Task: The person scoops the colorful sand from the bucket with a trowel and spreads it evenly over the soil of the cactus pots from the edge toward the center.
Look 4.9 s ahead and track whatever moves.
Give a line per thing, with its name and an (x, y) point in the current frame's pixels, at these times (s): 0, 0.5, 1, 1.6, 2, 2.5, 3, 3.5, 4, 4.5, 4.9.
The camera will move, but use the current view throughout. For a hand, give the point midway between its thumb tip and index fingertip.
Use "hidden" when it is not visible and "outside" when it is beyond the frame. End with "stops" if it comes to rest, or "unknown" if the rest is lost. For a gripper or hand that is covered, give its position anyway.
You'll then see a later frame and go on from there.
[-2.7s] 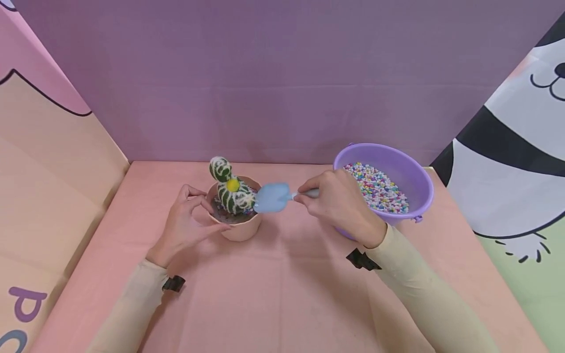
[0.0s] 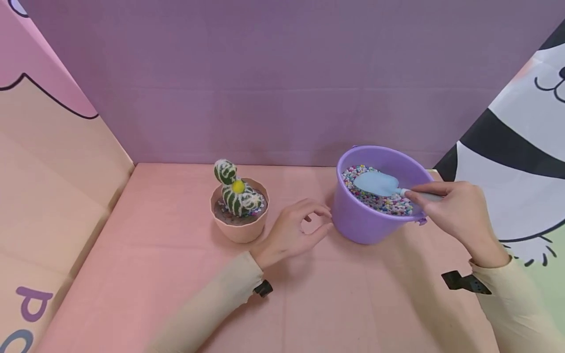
light blue trowel: (387, 186) (404, 194) (388, 186) (382, 184) (388, 183) (391, 183) (390, 183) (385, 188) (376, 190) (360, 194) (349, 195)
left hand: (340, 220) (359, 191) (360, 190) (360, 191) (361, 191) (360, 191) (360, 190) (358, 190) (343, 196) (330, 206) (319, 218)
right hand: (415, 192) (428, 197) (407, 188) (404, 187) (417, 190) (423, 194) (422, 194) (416, 196) (406, 198) (392, 201) (382, 203)

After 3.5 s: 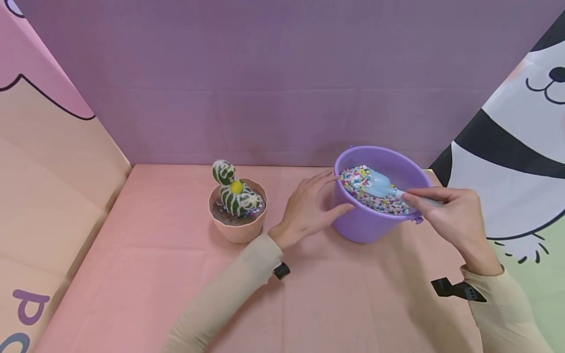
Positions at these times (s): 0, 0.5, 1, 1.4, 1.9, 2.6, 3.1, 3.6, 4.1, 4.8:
light blue trowel: (381, 187) (373, 189) (358, 194) (346, 195) (330, 198) (298, 201) (285, 203) stops
left hand: (355, 190) (340, 195) (327, 205) (317, 218) (299, 235) (250, 226) (224, 214) (231, 214) (231, 216) (233, 220)
right hand: (412, 195) (402, 197) (389, 201) (378, 202) (362, 204) (332, 204) (315, 202) (308, 200) stops

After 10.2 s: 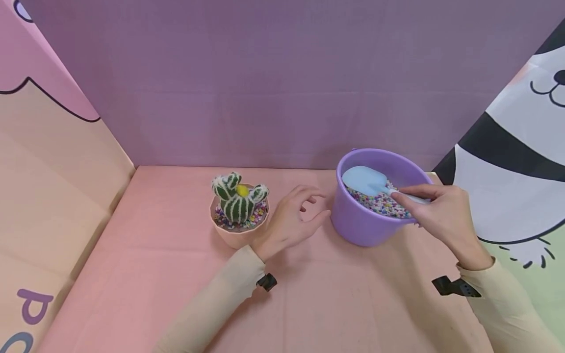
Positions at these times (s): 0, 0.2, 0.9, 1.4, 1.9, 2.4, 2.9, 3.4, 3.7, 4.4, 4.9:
light blue trowel: (374, 183) (376, 186) (386, 187) (394, 191) (402, 192) (397, 195) (382, 191) (374, 189) (374, 189) (379, 185) (382, 184)
left hand: (336, 203) (340, 200) (349, 198) (354, 193) (358, 194) stops
right hand: (402, 194) (404, 196) (414, 196) (421, 197) (428, 198) (419, 197) (405, 197) (395, 193) (395, 192) (403, 191) (406, 191)

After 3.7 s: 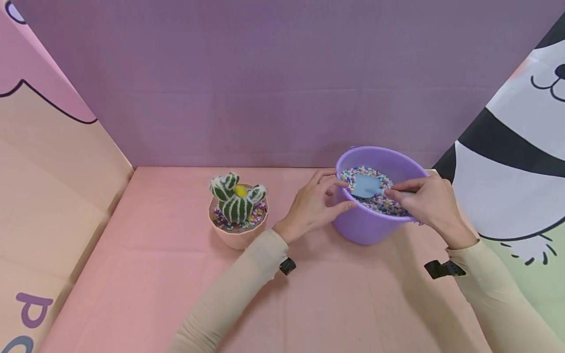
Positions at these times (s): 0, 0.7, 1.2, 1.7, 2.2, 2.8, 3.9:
light blue trowel: (373, 187) (379, 183) (382, 182) (386, 181) (386, 181) (387, 182) (371, 187)
left hand: (360, 194) (359, 193) (359, 193) (359, 192) (354, 188) (345, 190) (331, 206)
right hand: (395, 190) (403, 189) (406, 189) (412, 189) (412, 190) (415, 193) (400, 196)

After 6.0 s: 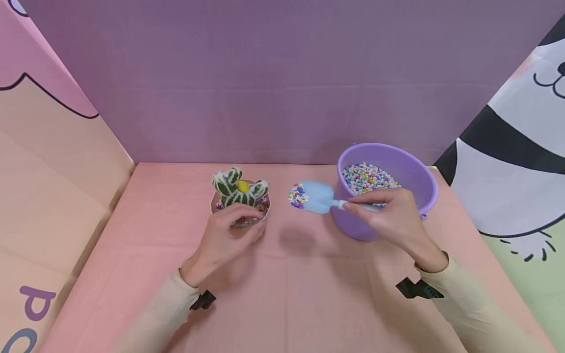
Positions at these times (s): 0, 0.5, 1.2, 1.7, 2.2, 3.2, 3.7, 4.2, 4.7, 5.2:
light blue trowel: (322, 199) (307, 202) (292, 204) (286, 204) (286, 203) stops
left hand: (274, 220) (246, 217) (219, 200) (234, 216) (233, 219) (234, 223) (235, 223) (235, 224) (238, 224) (234, 221)
right hand: (354, 204) (339, 206) (319, 204) (312, 202) stops

